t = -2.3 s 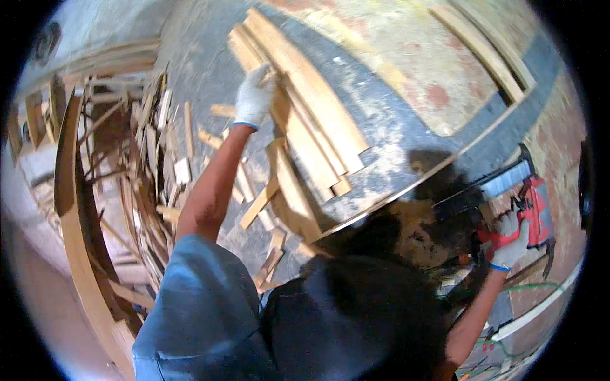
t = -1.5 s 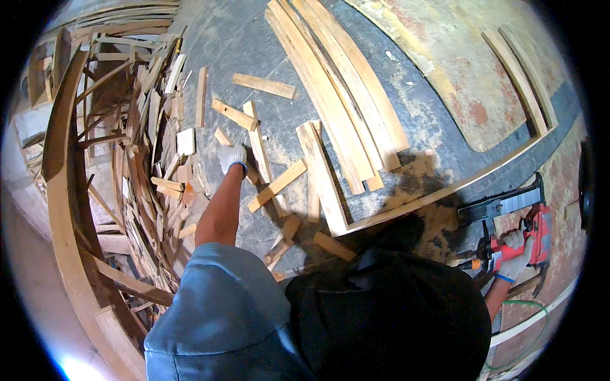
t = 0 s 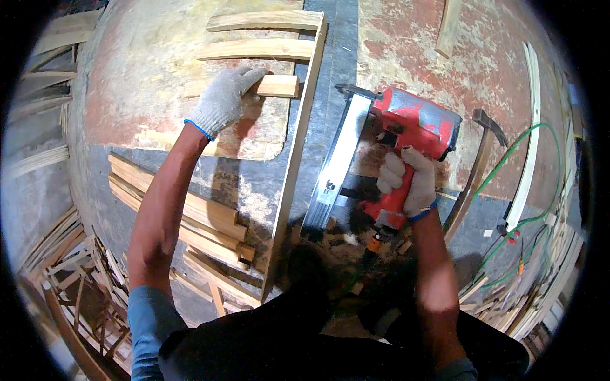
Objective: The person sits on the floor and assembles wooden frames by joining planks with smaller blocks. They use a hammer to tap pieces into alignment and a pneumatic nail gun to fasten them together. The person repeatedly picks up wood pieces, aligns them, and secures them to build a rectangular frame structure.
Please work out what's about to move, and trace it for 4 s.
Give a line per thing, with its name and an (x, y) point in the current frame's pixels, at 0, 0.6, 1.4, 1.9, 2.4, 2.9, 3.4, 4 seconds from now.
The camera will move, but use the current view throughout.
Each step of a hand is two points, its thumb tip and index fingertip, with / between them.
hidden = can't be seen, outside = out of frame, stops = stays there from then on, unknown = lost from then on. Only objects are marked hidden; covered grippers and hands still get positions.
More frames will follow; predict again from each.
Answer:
red pneumatic nail gun: (393, 152) (379, 151) (374, 151) (375, 156) (373, 158) (371, 161) (391, 161) (421, 136)
left hand: (253, 95)/(263, 68) (258, 97)/(268, 69) (261, 94)/(270, 69) (262, 95)/(270, 68) (264, 95)/(270, 68) (264, 95)/(270, 67) (229, 114)/(228, 85) (196, 289)/(198, 292)
right hand: (407, 148)/(403, 153) (390, 150)/(374, 142) (382, 149)/(380, 158) (384, 149)/(368, 150) (382, 151)/(372, 157) (380, 152)/(371, 163) (405, 146)/(401, 156) (432, 126)/(434, 145)

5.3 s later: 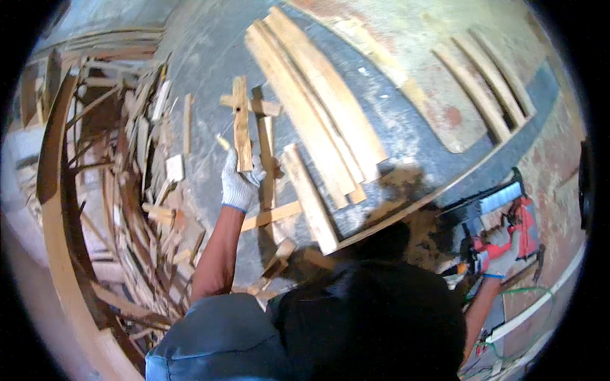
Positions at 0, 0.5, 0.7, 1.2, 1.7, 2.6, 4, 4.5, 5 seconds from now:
red pneumatic nail gun: (508, 225) (502, 227) (500, 229) (497, 228) (485, 228) stops
short wooden slat with a dark knot: (242, 124) (455, 132) (459, 133) (447, 104) stops
left hand: (230, 149)/(248, 145) (426, 100)/(443, 89) (451, 141)/(475, 128) (449, 118)/(466, 107) (443, 119)/(462, 109) (444, 120)/(458, 107) (444, 124)/(460, 107) (447, 122)/(461, 108) (447, 122)/(467, 113)
right hand: (516, 229)/(507, 227) (509, 226)/(503, 225) (508, 228)/(502, 225) (501, 232)/(496, 235) (489, 232)/(482, 232) (491, 229)/(483, 230) (489, 229)/(482, 227) (488, 228)/(481, 232) (492, 228)/(486, 227)

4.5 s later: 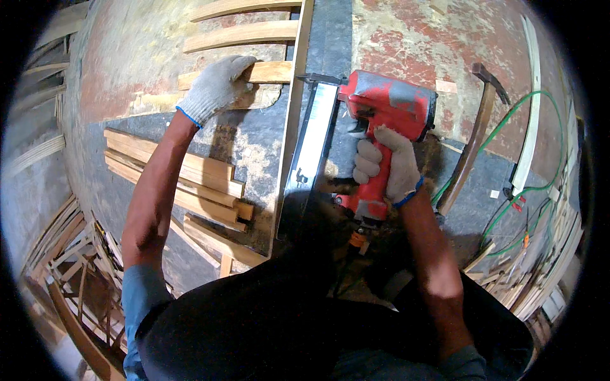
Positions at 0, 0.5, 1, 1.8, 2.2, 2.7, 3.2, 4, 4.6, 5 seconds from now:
red pneumatic nail gun: (374, 130) (376, 123) (373, 123) (391, 118) (399, 117) (404, 107) (406, 104) (381, 131) (373, 132) (373, 133)
short wooden slat with a dark knot: (235, 73) (235, 72) (235, 72) (236, 72) (233, 50) (235, 44) stops
short pale wooden slat: (197, 248) (197, 248) (197, 248) (197, 248) (197, 248) (197, 248) (191, 244) (220, 91) (232, 89) (233, 89)
left hand: (251, 83)/(252, 57) (252, 83)/(258, 56) (251, 84)/(254, 56) (251, 86)/(253, 58) (254, 54)/(256, 30) (161, 234)/(160, 233) (183, 217)/(181, 222) (235, 95)/(247, 68) (244, 99)/(255, 70) (243, 99)/(257, 69)
right hand: (379, 125)/(374, 137) (383, 120)/(375, 127) (382, 119)/(373, 127) (403, 109)/(383, 107) (410, 111)/(404, 115) (420, 103)/(412, 118) (419, 98)/(417, 119) (395, 128)/(390, 134) (381, 132)/(382, 137) (383, 131)/(378, 136)

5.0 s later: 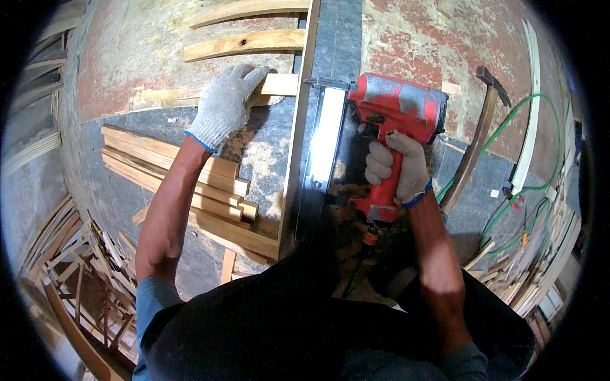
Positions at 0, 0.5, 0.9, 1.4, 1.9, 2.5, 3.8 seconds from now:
red pneumatic nail gun: (382, 133) (380, 133) (380, 132) (378, 133) (376, 134) (376, 138) (416, 124)
short pale wooden slat: (241, 86) (242, 85) (242, 84) (242, 84) (241, 83) (241, 82) (239, 65)
left hand: (248, 97)/(264, 67) (249, 98)/(264, 66) (248, 96)/(264, 65) (249, 93)/(265, 65) (246, 97)/(264, 63) (253, 93)/(266, 63) (243, 68)/(238, 36)
right hand: (392, 132)/(387, 137) (390, 131)/(380, 131) (391, 129)/(371, 129) (388, 129)/(369, 130) (385, 129)/(366, 134) (385, 133)/(382, 145) (432, 117)/(413, 114)

